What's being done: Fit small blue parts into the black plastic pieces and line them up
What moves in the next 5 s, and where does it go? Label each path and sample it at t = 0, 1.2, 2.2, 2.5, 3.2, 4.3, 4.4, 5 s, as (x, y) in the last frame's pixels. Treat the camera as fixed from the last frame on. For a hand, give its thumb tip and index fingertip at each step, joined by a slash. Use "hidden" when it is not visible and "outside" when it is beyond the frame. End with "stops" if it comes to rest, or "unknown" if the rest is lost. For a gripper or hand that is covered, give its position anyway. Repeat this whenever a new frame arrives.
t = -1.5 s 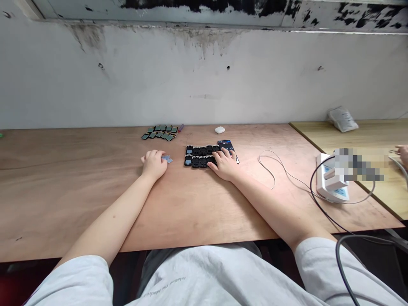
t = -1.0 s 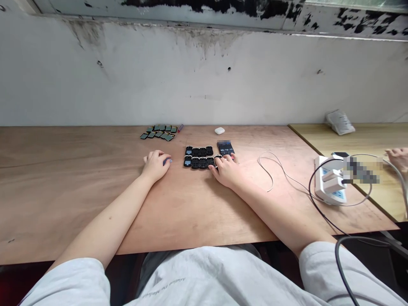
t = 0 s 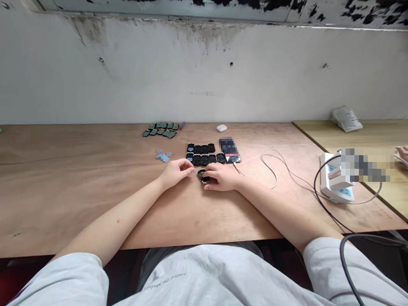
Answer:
black plastic piece: (203, 176) (202, 176) (202, 175) (202, 175) (201, 176) (202, 172) (200, 164) (181, 146)
small blue part: (192, 168) hidden (200, 174) (200, 175) (200, 176) (201, 173) (198, 167) hidden
left hand: (196, 170)/(192, 170) (198, 175)/(201, 175) (199, 180)/(203, 180) (197, 178)/(205, 177) (199, 180)/(204, 175) (197, 176)/(201, 174) (194, 170)/(198, 168) (181, 151)/(182, 150)
right hand: (205, 187)/(202, 178) (206, 180)/(203, 179) (206, 179)/(205, 178) (206, 179)/(205, 178) (206, 179)/(205, 178) (207, 177)/(205, 174) (208, 174)/(205, 170) (209, 173)/(207, 173)

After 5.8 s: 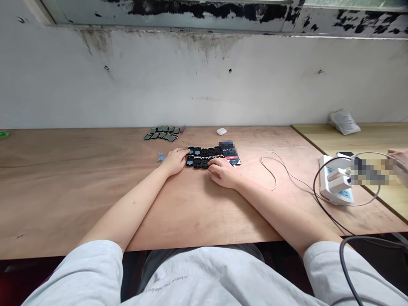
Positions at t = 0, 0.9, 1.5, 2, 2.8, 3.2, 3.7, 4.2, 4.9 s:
black plastic piece: (221, 157) (220, 160) (203, 179) stops
small blue part: hidden (164, 158) (169, 159) (194, 170) hidden hidden hidden hidden (200, 179)
left hand: (184, 158)/(190, 151) (162, 160)/(165, 157) (170, 159)/(171, 159) (191, 170)/(198, 168) (199, 183)/(204, 181) (198, 184)/(205, 180) (197, 184)/(204, 180) (198, 184)/(205, 181) (199, 184)/(201, 179)
right hand: (211, 173)/(209, 173) (213, 164)/(217, 164) (205, 189)/(202, 183) (208, 180)/(204, 180) stops

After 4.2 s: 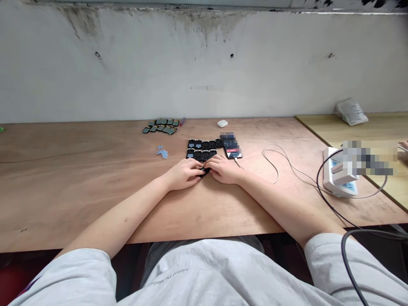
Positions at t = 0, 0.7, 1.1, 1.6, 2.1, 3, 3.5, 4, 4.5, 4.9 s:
black plastic piece: (205, 172) (203, 171) (190, 149) (186, 154) (190, 155) stops
black plastic piece: (219, 143) (219, 143) (219, 143) (219, 143) (219, 143) (220, 148) (220, 170) (203, 177) (205, 171) (205, 171)
black plastic piece: (213, 153) (213, 153) (213, 153) (215, 151) (221, 153) hidden hidden (222, 154) stops
black plastic piece: (198, 156) (198, 156) (198, 156) (200, 157) (206, 157) stops
black plastic piece: (205, 156) (205, 156) (205, 156) (207, 154) (214, 155) stops
small blue part: hidden (200, 172) (197, 168) (194, 163) (191, 158) stops
small blue part: hidden hidden hidden hidden hidden hidden (167, 157) (175, 155) (203, 171) (203, 171)
left hand: (199, 178)/(206, 175) (200, 177)/(202, 173) (185, 156)/(187, 155) (186, 159)/(185, 158) (188, 163)/(190, 159) (165, 153)/(167, 152) (165, 159)/(168, 158) (173, 154)/(174, 156) (200, 170)/(201, 172) (200, 177)/(205, 175)
right hand: (213, 171)/(204, 170) (211, 172)/(205, 170) (211, 169)/(204, 162) (211, 169)/(204, 167) (213, 159)/(213, 153) (213, 157)/(217, 156) (213, 157)/(216, 161) (206, 183)/(202, 177) (208, 175)/(210, 174) (208, 175)/(211, 174)

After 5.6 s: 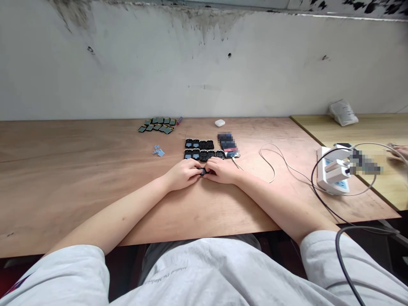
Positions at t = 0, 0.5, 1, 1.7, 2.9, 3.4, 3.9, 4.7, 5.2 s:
black plastic piece: (203, 172) (202, 171) (201, 172) (202, 170) (187, 145) stops
black plastic piece: (220, 154) (220, 154) (220, 154) (220, 154) (220, 154) (218, 156) (212, 166) (198, 175) (202, 172)
small blue part: (202, 172) (201, 171) (201, 171) (200, 172) (187, 146) stops
small blue part: hidden hidden hidden hidden hidden hidden (162, 154) (174, 160) (199, 167)
left hand: (200, 176)/(203, 176) (199, 175)/(204, 174) (199, 175)/(204, 172) (199, 175)/(202, 171) (188, 150)/(187, 147) (171, 153)/(174, 146) (160, 156)/(166, 153) (174, 161)/(175, 162) (199, 170)/(199, 171)
right hand: (205, 175)/(208, 174) (205, 175)/(208, 174) (205, 175)/(209, 175) (205, 174)/(205, 172) (207, 171)/(204, 172) (215, 156)/(216, 157) (207, 170)/(214, 174) (205, 180)/(203, 175) (205, 177)/(203, 172)

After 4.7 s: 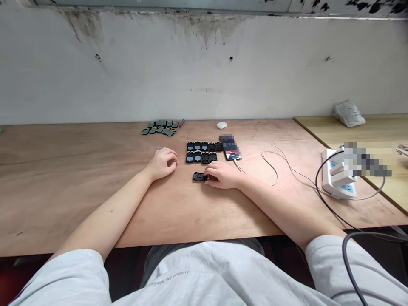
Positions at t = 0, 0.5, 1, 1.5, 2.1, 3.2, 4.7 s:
black plastic piece: (189, 157) (189, 157) (189, 157) (189, 157) (189, 157) (192, 157) (198, 157)
black plastic piece: (200, 177) (203, 174) (202, 174) (202, 174) (202, 174) (183, 158) (190, 157)
black plastic piece: (205, 158) (205, 158) (205, 158) (205, 158) (205, 158) (207, 157) (213, 156)
small blue part: (189, 159) hidden hidden hidden hidden (192, 159) (198, 159)
small blue part: (175, 162) (200, 169) (199, 173) (200, 174) (200, 175) (184, 159) (190, 159)
left hand: (176, 163)/(177, 164) (201, 172)/(201, 173) (196, 172)/(197, 172) (196, 179)/(204, 176) (196, 179)/(204, 175) (184, 163)/(183, 160) (162, 156)/(165, 153)
right hand: (206, 182)/(204, 177) (206, 179)/(204, 174) (207, 179)/(205, 174) (208, 178)/(204, 173) (209, 177)/(204, 174) (210, 172)/(207, 171) (213, 158)/(219, 162)

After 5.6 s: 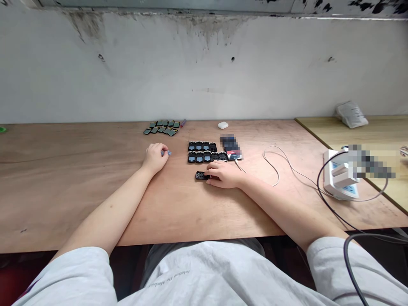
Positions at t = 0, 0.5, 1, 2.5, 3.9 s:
black plastic piece: (201, 176) (204, 174) (205, 174) (188, 147) (191, 147)
small blue part: (169, 153) hidden hidden hidden (191, 149)
left hand: (165, 152)/(167, 152) (200, 171)/(204, 173) (200, 177)/(203, 178) (186, 155)/(188, 150) (167, 151)/(171, 148)
right hand: (208, 181)/(205, 176) (208, 178)/(205, 173) (208, 178)/(205, 174) (211, 171)/(204, 162) (223, 160)/(221, 162)

